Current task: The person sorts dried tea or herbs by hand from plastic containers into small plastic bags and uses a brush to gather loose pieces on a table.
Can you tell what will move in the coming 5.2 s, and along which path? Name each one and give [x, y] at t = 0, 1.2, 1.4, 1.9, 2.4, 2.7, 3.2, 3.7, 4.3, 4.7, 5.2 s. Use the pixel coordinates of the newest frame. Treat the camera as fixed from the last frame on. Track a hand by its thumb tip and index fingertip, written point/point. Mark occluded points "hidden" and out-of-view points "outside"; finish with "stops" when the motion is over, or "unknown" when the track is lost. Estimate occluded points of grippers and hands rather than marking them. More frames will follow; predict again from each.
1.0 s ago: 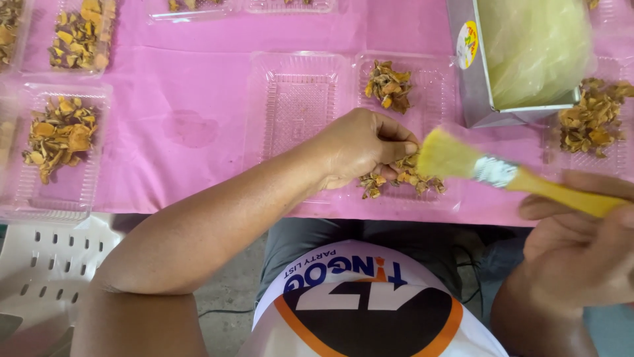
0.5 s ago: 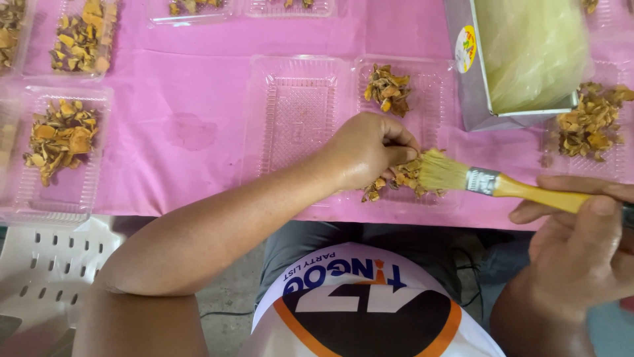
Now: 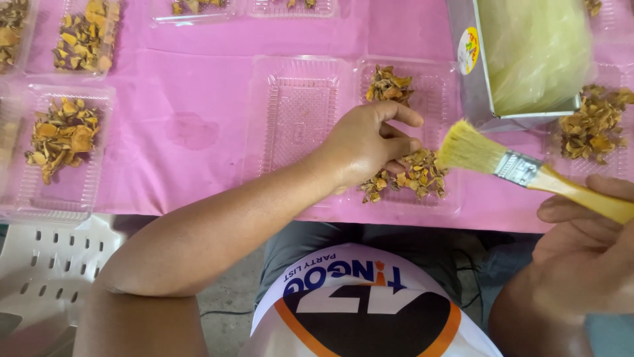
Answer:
yellow-handled paintbrush: [545, 178] [518, 205] [510, 193] [539, 192] [546, 191] [466, 138] [530, 144] [536, 157] [541, 163] [544, 167] [549, 171]
yellowish dried herb slice: [408, 157] [414, 127] [416, 122] hidden hidden hidden hidden hidden hidden hidden hidden
left hand: [418, 144]/[421, 128] [423, 140]/[421, 127] [413, 116]/[415, 103] [390, 96]/[387, 98] [400, 167]/[380, 175] [379, 204]/[391, 204] [388, 178]/[395, 188] [394, 188]/[394, 185] [384, 175]/[397, 183] [404, 174]/[415, 180] [410, 178]/[420, 180]
right hand: outside/[580, 202] [610, 267]/[560, 214] [603, 216]/[589, 201] outside/[596, 212] outside/[600, 203] [510, 156]/[521, 143] [615, 190]/[591, 159] [624, 206]/[606, 173] [629, 212]/[614, 180] outside/[604, 187] outside/[612, 192]

